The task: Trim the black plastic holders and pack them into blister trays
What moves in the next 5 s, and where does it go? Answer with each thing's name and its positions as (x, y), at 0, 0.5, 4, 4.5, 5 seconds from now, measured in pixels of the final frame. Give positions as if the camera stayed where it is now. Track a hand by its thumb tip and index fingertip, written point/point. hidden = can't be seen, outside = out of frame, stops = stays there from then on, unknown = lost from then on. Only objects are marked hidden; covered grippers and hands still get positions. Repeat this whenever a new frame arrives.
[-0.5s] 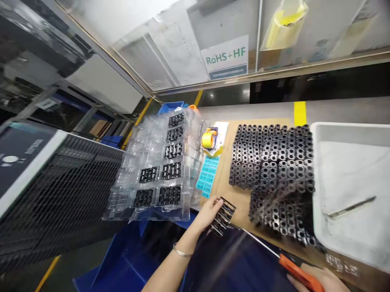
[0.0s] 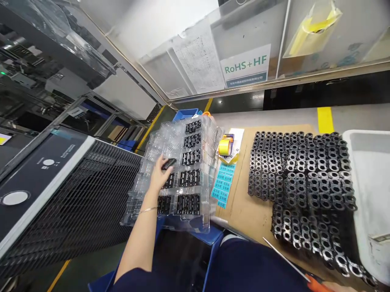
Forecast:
black plastic holder: hidden hidden (239, 203) (168, 128) hidden
left hand: (172, 165)/(166, 154) (243, 168)/(238, 160) (254, 190)/(253, 193) (170, 130)/(170, 125) (207, 162)/(206, 145)

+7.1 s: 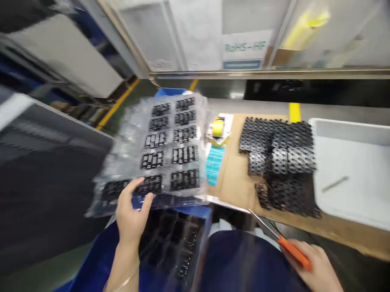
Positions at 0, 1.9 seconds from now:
left hand: (156, 192)/(152, 182) (163, 160)/(157, 151)

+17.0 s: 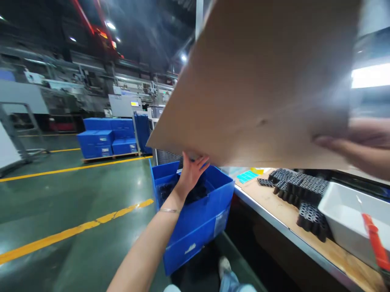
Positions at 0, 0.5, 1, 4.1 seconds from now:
brown cardboard sheet: (268, 93) (191, 199) (188, 195) (174, 233)
blue plastic box with flaps: (194, 211) (194, 211) (194, 211) (202, 174)
right hand: (293, 146)/(277, 152) (218, 178)/(208, 179) (192, 187)/(187, 187) (206, 180)/(206, 179)

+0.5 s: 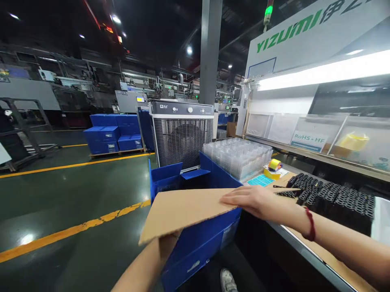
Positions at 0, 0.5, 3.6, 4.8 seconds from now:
brown cardboard sheet: (195, 207) (192, 200) (177, 237) (177, 237)
blue plastic box with flaps: (195, 223) (195, 223) (207, 178) (192, 196)
right hand: (234, 205)/(217, 204) (196, 200)/(189, 199) (212, 186)/(212, 185) (207, 233)/(202, 228)

